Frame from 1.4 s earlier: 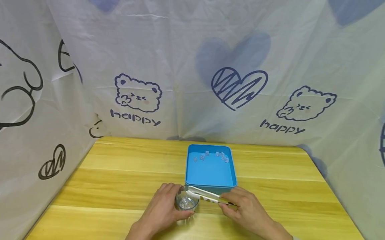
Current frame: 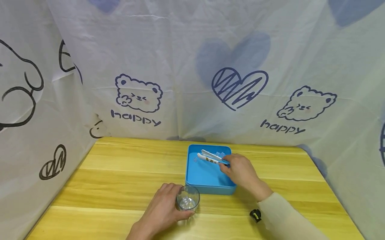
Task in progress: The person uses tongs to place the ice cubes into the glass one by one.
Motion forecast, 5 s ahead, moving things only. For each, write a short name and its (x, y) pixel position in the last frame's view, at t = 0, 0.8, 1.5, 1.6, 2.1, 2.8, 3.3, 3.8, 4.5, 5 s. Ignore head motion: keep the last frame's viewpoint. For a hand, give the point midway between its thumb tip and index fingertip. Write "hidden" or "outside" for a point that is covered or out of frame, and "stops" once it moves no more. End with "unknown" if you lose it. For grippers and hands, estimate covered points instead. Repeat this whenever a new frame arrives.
white-tipped metal tongs: (214, 159) (208, 161) (207, 163) (207, 163) (207, 163) (210, 165) (213, 167) (214, 167) (209, 163) (211, 165)
right hand: (218, 161) (212, 163) (213, 166) (212, 166) (212, 167) (216, 169) stops

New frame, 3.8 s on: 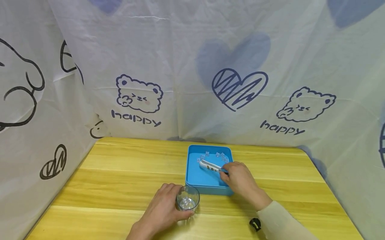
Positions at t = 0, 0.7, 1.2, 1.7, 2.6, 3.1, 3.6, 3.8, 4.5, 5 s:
white-tipped metal tongs: (214, 167) (209, 164) (211, 165) (214, 166) (211, 184) (207, 198) stops
clear ice cube: (199, 161) (199, 161) (199, 161) (201, 160) (193, 176) (187, 193) (187, 195) (188, 195) (188, 203) hidden
right hand: (219, 170) (214, 168) (216, 169) (219, 170) (219, 186) (215, 200) stops

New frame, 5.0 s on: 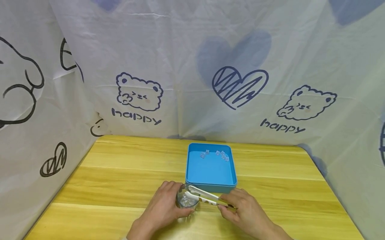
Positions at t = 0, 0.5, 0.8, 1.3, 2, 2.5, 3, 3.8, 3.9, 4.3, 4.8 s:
white-tipped metal tongs: (208, 197) (207, 197) (210, 190) (220, 166) (217, 157) (216, 158) (214, 158) (213, 158) (214, 159) (216, 159) (219, 162)
right hand: (216, 200) (216, 200) (218, 193) (226, 169) (223, 159) (220, 160) (218, 160) (218, 163) (219, 163) (221, 161) (225, 165)

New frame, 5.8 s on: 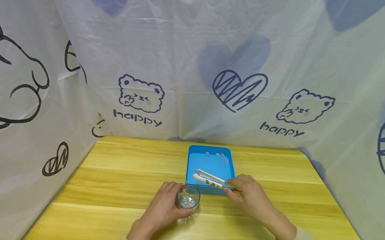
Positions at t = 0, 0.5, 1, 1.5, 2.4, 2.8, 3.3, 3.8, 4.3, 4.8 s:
white-tipped metal tongs: (214, 181) (208, 192) (209, 197) (211, 198) (214, 189) (220, 175) (222, 163) (220, 158) (218, 159) (215, 158)
clear ice cube: (197, 175) (189, 187) (189, 192) (189, 199) hidden hidden hidden hidden hidden hidden
right hand: (221, 184) (217, 195) (217, 199) (218, 199) (221, 191) (226, 179) (227, 167) (224, 164) (222, 165) (219, 164)

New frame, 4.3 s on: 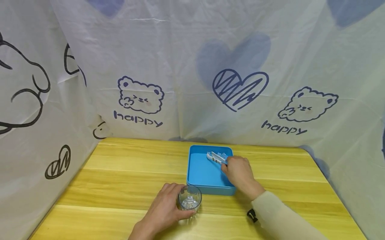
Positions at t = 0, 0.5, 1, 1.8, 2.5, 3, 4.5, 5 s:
white-tipped metal tongs: (219, 159) (216, 158) (216, 159) (219, 161) (220, 165) (222, 169) (211, 197) (210, 198)
clear ice cube: (209, 154) (208, 154) (207, 155) (209, 157) (208, 158) (209, 162) (191, 190) (190, 200)
right hand: (223, 165) (221, 164) (220, 164) (224, 167) (226, 171) (228, 176) (219, 200) (219, 201)

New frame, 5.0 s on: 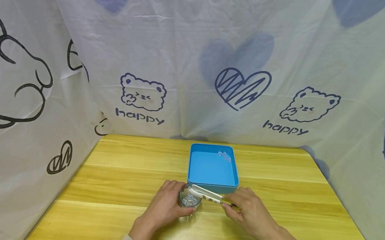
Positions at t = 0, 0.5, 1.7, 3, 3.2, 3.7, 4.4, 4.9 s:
white-tipped metal tongs: (211, 196) (211, 197) (211, 197) (234, 157) (231, 156) (229, 156) (226, 158) (225, 159)
right hand: (219, 199) (219, 200) (219, 200) (239, 164) (236, 163) (233, 163) stops

